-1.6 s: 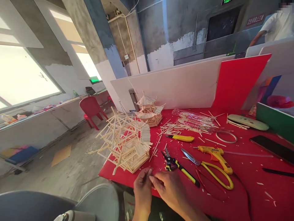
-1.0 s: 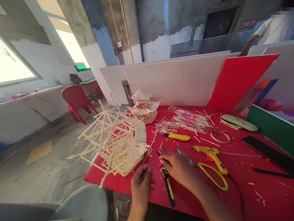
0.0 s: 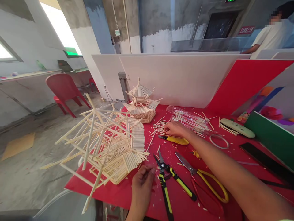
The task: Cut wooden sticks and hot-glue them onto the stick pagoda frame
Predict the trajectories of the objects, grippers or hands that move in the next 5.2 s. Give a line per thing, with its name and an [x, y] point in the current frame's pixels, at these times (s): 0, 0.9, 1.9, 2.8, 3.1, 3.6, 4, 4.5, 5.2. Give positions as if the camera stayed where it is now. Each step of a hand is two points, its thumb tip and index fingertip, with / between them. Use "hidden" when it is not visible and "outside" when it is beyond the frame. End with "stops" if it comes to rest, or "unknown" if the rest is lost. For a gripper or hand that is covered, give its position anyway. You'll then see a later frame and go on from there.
yellow hot glue gun: [197, 153] [197, 153] [197, 153] [197, 153] [210, 158] [216, 154] [190, 156] [219, 157] [223, 169]
long wooden stick: hidden [174, 201] [158, 196] outside outside outside outside [133, 215] [134, 219]
left hand: [156, 168]/[155, 169] [165, 173]/[170, 171] [152, 215]/[155, 207] [126, 200]/[131, 192] [131, 198]/[131, 188] [128, 194]/[130, 187] [129, 187]/[130, 183] [130, 184]/[131, 179] [130, 183]/[131, 178]
right hand: [166, 134]/[165, 130] [178, 204]/[169, 202] [193, 218]/outside [198, 181]/[196, 177] [216, 171]/[215, 165] [211, 167]/[213, 156] [192, 173]/[192, 158] [216, 160]/[214, 163] [163, 195]/[170, 171]

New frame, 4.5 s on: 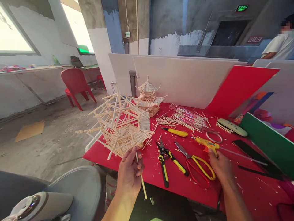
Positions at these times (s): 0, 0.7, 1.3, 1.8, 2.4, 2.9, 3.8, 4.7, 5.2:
yellow hot glue gun: [210, 145] [212, 152] stops
long wooden stick: [140, 168] [140, 170] [143, 173] stops
right hand: [208, 148]/[206, 152] [161, 170]/[168, 153] [163, 168]/[167, 155] stops

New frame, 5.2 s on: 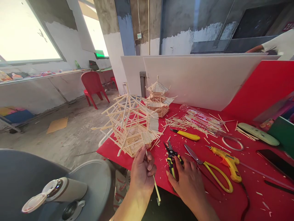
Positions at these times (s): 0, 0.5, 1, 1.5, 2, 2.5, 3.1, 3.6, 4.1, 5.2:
black and yellow wire cutters: [171, 156] [174, 158] [189, 166] [182, 173] [182, 172] [184, 174] [180, 174] [182, 180] [182, 166] [172, 154]
long wooden stick: [151, 171] [150, 173] [161, 153] [168, 156] [169, 158] [178, 162] [167, 164] [167, 159] hidden [160, 149]
short cut wooden stick piece: hidden hidden hidden hidden hidden hidden [172, 150] [172, 150] hidden [166, 157]
left hand: [147, 146]/[148, 147] [148, 150]/[148, 151] [164, 155]/[162, 155] [169, 161]/[168, 167] [172, 164]/[173, 163] [186, 166]/[182, 182] [179, 163]/[174, 178] [168, 161]/[169, 169] unknown
right hand: [171, 170]/[176, 158] [177, 170]/[180, 154] [195, 191]/[174, 170] [194, 197]/[180, 160] [189, 192]/[177, 160] [193, 197]/[181, 163] [192, 199]/[177, 162] [191, 210]/[174, 186] [194, 198]/[173, 173] [212, 171]/[212, 161]

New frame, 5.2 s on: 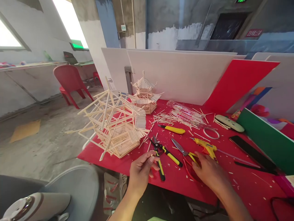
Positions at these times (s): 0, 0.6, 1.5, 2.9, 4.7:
scissors with red and yellow handles: [186, 154] [190, 154] [163, 170] [170, 173] [181, 166]
short cut wooden stick piece: [154, 155] [149, 161] [144, 161] [147, 167] [127, 143]
left hand: [154, 157]/[156, 154] [148, 161]/[150, 162] [147, 162]/[152, 162] [153, 166]/[153, 174] [129, 145]/[128, 147]
right hand: [195, 161]/[195, 152] [187, 167]/[188, 150] [164, 184]/[160, 164] [170, 189]/[164, 169] [204, 152]/[208, 152]

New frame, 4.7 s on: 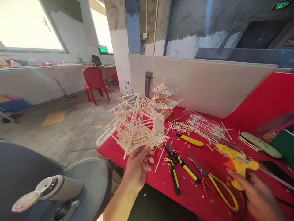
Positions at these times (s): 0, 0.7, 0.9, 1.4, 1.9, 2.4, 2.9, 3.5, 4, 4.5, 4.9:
yellow hot glue gun: [238, 162] [176, 140] [173, 136] [170, 135] [168, 133] [163, 137] [163, 140] [193, 156] [206, 167] [201, 166] [194, 154]
short cut wooden stick piece: [148, 145] [148, 141] [148, 140] [148, 140] [148, 141] [146, 143] [145, 146] [152, 156] [160, 160] [161, 159] [165, 170]
left hand: [151, 146]/[148, 148] [151, 142]/[151, 150] [151, 141]/[151, 150] [151, 141]/[151, 150] [151, 143]/[150, 147] [149, 146]/[148, 149] [147, 150]/[147, 154] [154, 161]/[154, 164] [163, 166]/[159, 167] [165, 164]/[159, 166] [164, 172]/[163, 174]
right hand: [229, 171]/[233, 172] [179, 152]/[176, 154] [175, 147]/[172, 144] [172, 146]/[169, 141] [169, 144]/[168, 141] [167, 142]/[171, 138] [170, 146]/[174, 138] [187, 163]/[189, 160] [195, 170]/[195, 165] [191, 170]/[194, 165] [186, 160]/[190, 157]

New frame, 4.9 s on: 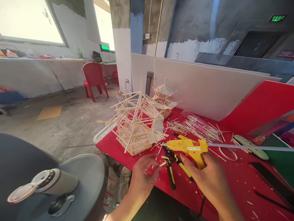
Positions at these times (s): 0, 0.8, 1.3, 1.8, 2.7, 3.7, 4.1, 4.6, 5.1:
yellow hot glue gun: [191, 148] [165, 136] [164, 136] [165, 137] [172, 145] [192, 151] [193, 151] [191, 152] [191, 152]
short cut wooden stick piece: [162, 165] [145, 152] [142, 149] [142, 149] [145, 144] [148, 135] stops
left hand: [161, 166]/[160, 168] [147, 154]/[147, 157] [144, 151]/[146, 154] [144, 152]/[145, 154] [146, 146]/[147, 153] [150, 137]/[151, 147] [147, 136]/[150, 147] [149, 137]/[150, 146] [149, 137]/[150, 146]
right hand: [182, 156]/[186, 153] [165, 141]/[170, 134] [165, 141]/[170, 135] [165, 141]/[171, 137] [167, 149]/[176, 146] [184, 156]/[189, 155] [185, 156]/[192, 158] [187, 157]/[189, 155] [187, 157]/[188, 155]

